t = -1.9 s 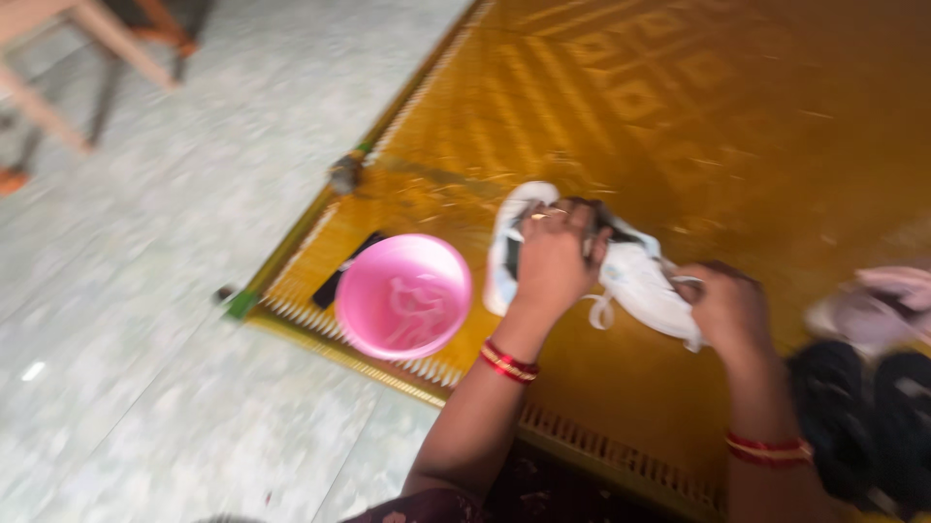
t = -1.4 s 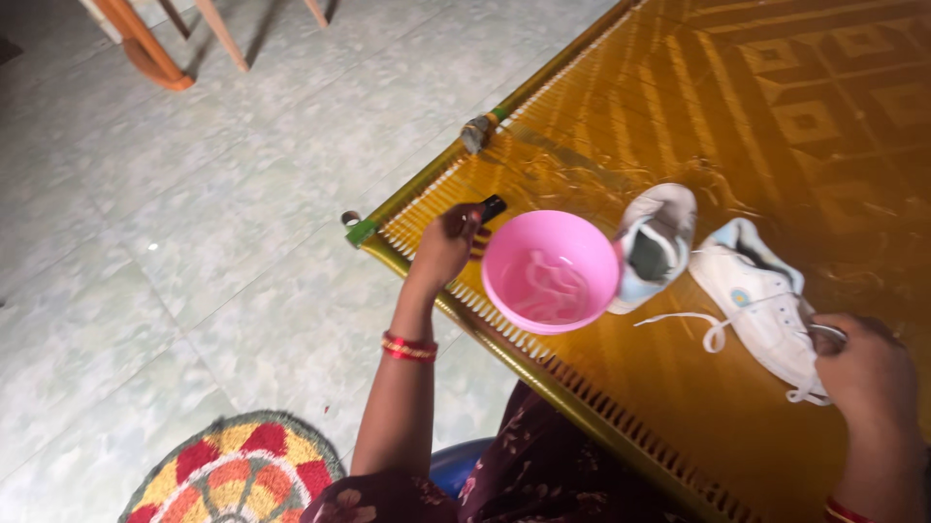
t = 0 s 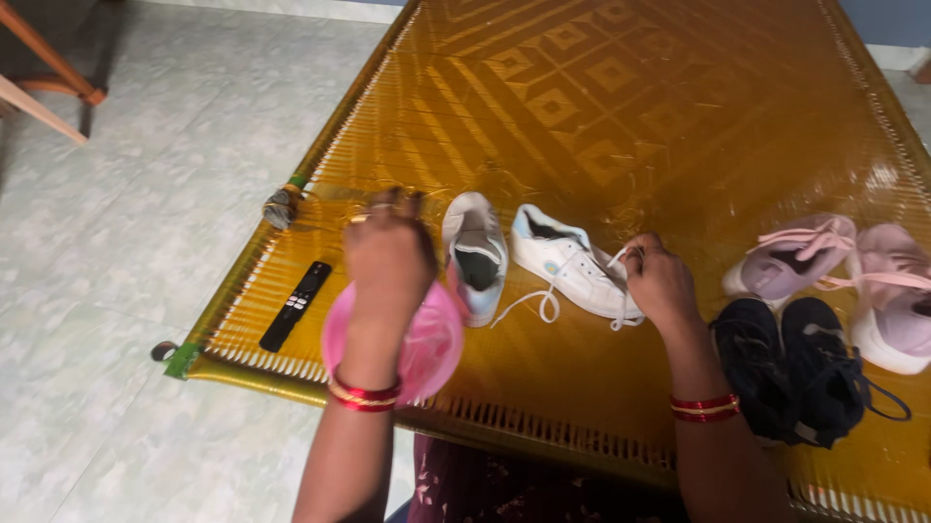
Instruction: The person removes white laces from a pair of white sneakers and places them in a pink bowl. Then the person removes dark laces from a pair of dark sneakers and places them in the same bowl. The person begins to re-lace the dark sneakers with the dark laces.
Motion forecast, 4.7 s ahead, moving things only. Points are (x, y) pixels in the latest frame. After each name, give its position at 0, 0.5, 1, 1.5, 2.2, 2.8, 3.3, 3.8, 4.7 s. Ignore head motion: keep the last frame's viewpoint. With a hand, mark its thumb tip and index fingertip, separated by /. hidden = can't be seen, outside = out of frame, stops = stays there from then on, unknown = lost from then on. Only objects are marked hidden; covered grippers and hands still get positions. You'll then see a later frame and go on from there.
white sneaker with light blue heel: (573, 266) (588, 272) (587, 271) (591, 269) (589, 268) (588, 268) (583, 277) (587, 274) (591, 278)
white shoelace: (611, 270) (657, 245) (698, 296) (652, 260) (631, 260) (611, 258) (569, 244) (595, 218) (626, 245)
left hand: (415, 231)/(413, 196) (608, 266)/(577, 228) (594, 263)/(571, 243) (593, 248)/(587, 245) (570, 261)/(573, 240) (561, 270)/(562, 245) (557, 216)/(563, 195) (636, 162)/(616, 116) (592, 289)/(580, 269)
right hand: (633, 250)/(634, 247) (699, 230)/(689, 225) (815, 239)/(810, 233) (610, 275)/(624, 267) (621, 281)/(626, 278) (622, 284)/(625, 280) (621, 287)/(623, 283) (619, 287)/(623, 283) (630, 276)/(626, 274)

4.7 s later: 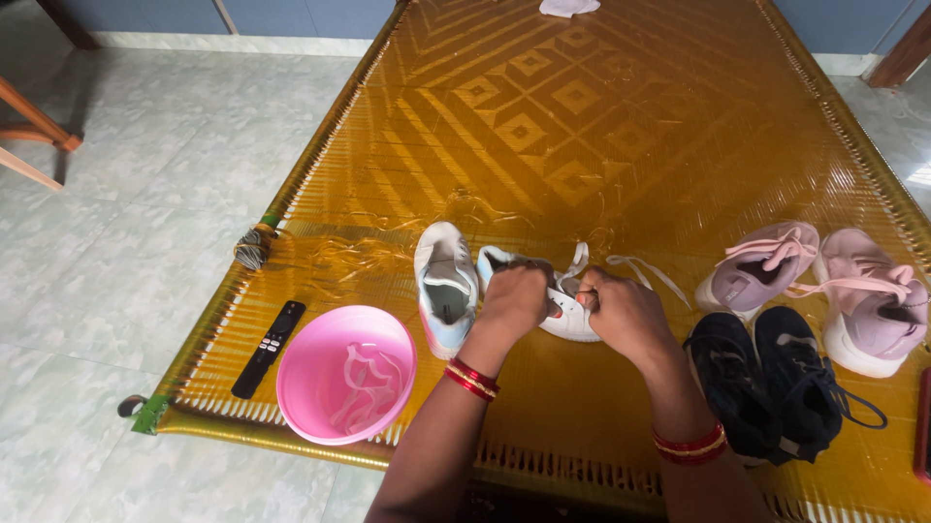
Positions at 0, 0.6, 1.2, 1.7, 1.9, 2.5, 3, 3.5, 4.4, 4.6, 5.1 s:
white sneaker with light blue heel: (556, 298) (546, 293) (544, 297) (545, 295) (544, 294) (547, 303) (493, 274) (490, 263) stops
white shoelace: (585, 264) (671, 264) (629, 265) (630, 255) (652, 276) (640, 263) (629, 266) (693, 287) (546, 300) (413, 297) (327, 322)
left hand: (556, 310)/(543, 290) (555, 311)/(552, 286) (555, 309)/(551, 287) (554, 312)/(549, 292) (554, 310)/(549, 290) (569, 305)/(558, 285) (510, 247)/(506, 246) (645, 274)/(658, 259) (525, 270)/(523, 248) (436, 322)/(423, 258) (335, 343)/(322, 307)
right hand: (591, 295)/(587, 293) (756, 245)/(754, 243) (581, 303)/(585, 301) (679, 248)/(684, 235) (597, 301)/(586, 275) (662, 241)/(672, 244) (644, 243)/(654, 246) (725, 254)/(733, 252) (553, 268)/(551, 257) (436, 275)/(429, 264) (363, 311)/(346, 299)

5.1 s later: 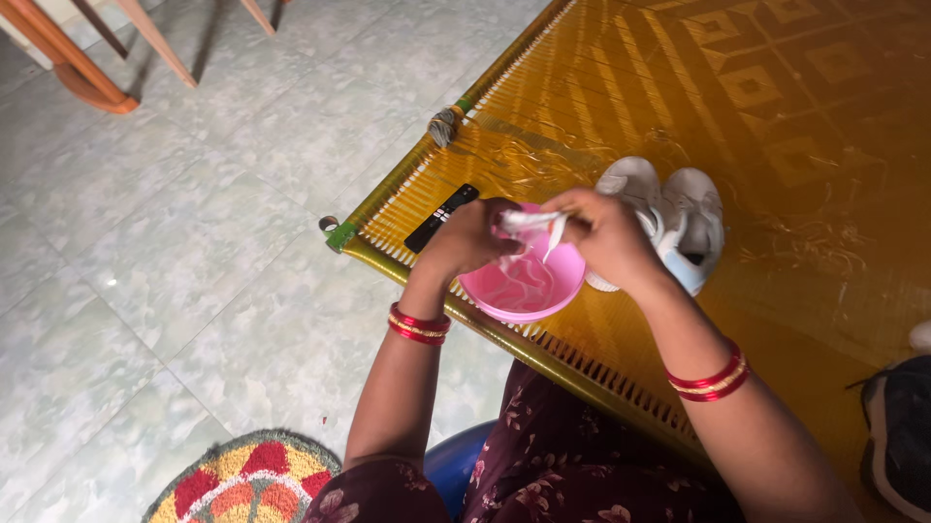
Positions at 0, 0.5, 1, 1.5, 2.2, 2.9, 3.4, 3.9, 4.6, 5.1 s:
white shoelace: (532, 225) (541, 245) (549, 265) stops
dark navy sneaker: (902, 433) (902, 433) (885, 397) (930, 422) (824, 275) (841, 267) (854, 264) stops
dark navy shoelace: hidden hidden (895, 384) (923, 405) (805, 262) (808, 264) (809, 261) (814, 254) (838, 268) (852, 270)
left hand: (518, 249)/(513, 211) (569, 246)/(558, 221) (892, 422)/(869, 375) (928, 462)/(915, 395) (776, 287)/(770, 243) (801, 291)/(789, 266) (789, 268)/(783, 260) (793, 254)/(796, 235) (779, 231)/(779, 210) (774, 228)/(774, 174)
right hand: (557, 228)/(546, 211) (652, 243)/(638, 233) outside (930, 432)/outside (819, 280)/(834, 257) (831, 264)/(834, 259) (856, 268)/(853, 257) (872, 250)/(862, 250) outside outside

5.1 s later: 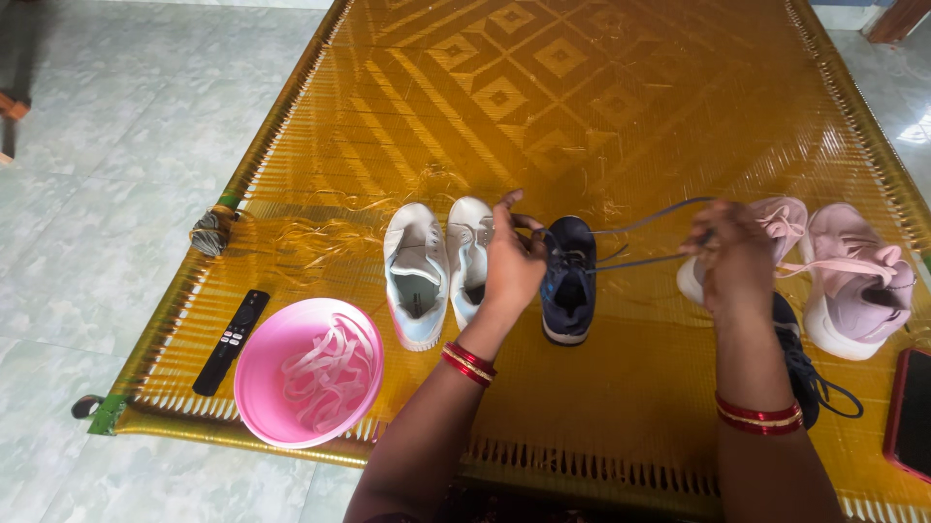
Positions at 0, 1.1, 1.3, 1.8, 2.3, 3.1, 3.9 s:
dark navy sneaker: (569, 280) (569, 280) (569, 280) (562, 288) (582, 262) (576, 264) (574, 300)
dark navy shoelace: (611, 254) (568, 275) (562, 274) (567, 277) (579, 249) (571, 264) (572, 287)
left hand: (539, 240)/(519, 194) (502, 214)/(498, 217) (528, 244)/(488, 207) (557, 308)/(537, 263) (554, 254)/(541, 246) (573, 268)/(558, 279) (550, 282)/(561, 272)
right hand: (713, 210)/(704, 217) (668, 242)/(674, 223) (614, 256)/(620, 251) (580, 294)/(590, 273) (584, 285)/(600, 261) (595, 270)/(581, 260) (602, 276)/(587, 270)

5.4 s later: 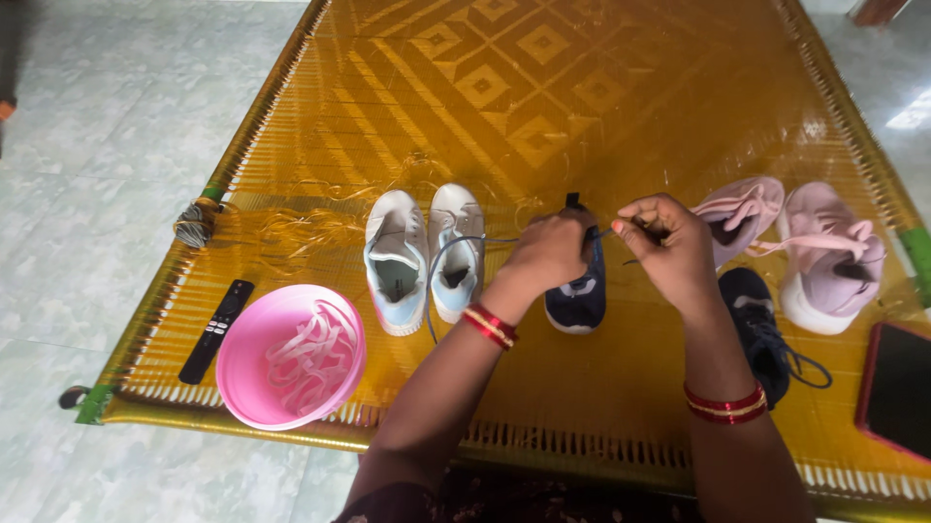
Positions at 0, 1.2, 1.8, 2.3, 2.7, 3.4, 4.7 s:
dark navy shoelace: (596, 240) (562, 273) (564, 270) (560, 271) (561, 278) (574, 266) (577, 257)
left hand: (585, 251)/(590, 227) (540, 256)/(557, 247) (545, 257)/(546, 254) (549, 266)/(552, 259) (545, 271)/(551, 266) (571, 263)/(564, 256) (577, 250)/(574, 247)
right hand: (619, 227)/(626, 219) (578, 276)/(574, 271) (582, 268)/(574, 268) (565, 266)/(561, 239) (564, 277)/(563, 237) (584, 253)/(585, 239) (588, 249)/(591, 232)

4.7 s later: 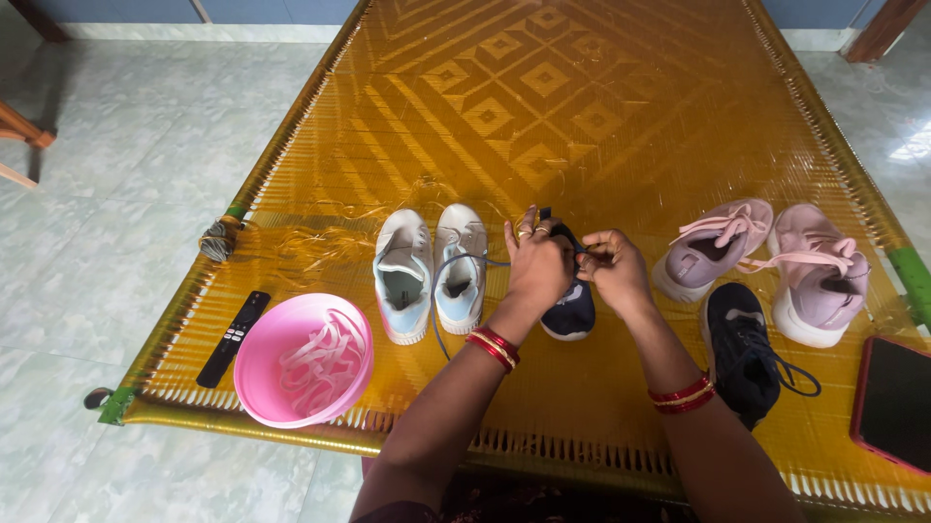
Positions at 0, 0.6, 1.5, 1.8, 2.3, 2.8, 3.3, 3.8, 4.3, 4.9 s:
dark navy sneaker: (564, 282) (564, 290) (572, 279) (575, 281) (578, 280) (581, 284) (582, 290) (587, 284) (580, 280) (575, 283)
dark navy shoelace: (573, 264) (564, 277) (563, 272) (565, 272) (565, 284) (565, 295) stops
left hand: (573, 257)/(570, 255) (561, 262)/(557, 255) (548, 227)/(554, 238) (557, 247)/(561, 256) (549, 295)/(553, 301) (581, 289)/(582, 265) (547, 274)/(558, 265) (554, 272)/(562, 261) (546, 262)/(552, 261) (550, 263)/(555, 262)
right hand: (584, 257)/(588, 242) (574, 260)/(581, 241) (587, 256)/(594, 236) (588, 257)/(595, 237) (591, 254)/(597, 235) (593, 257)/(595, 239) (595, 259)/(589, 243) (577, 268)/(578, 265) stops

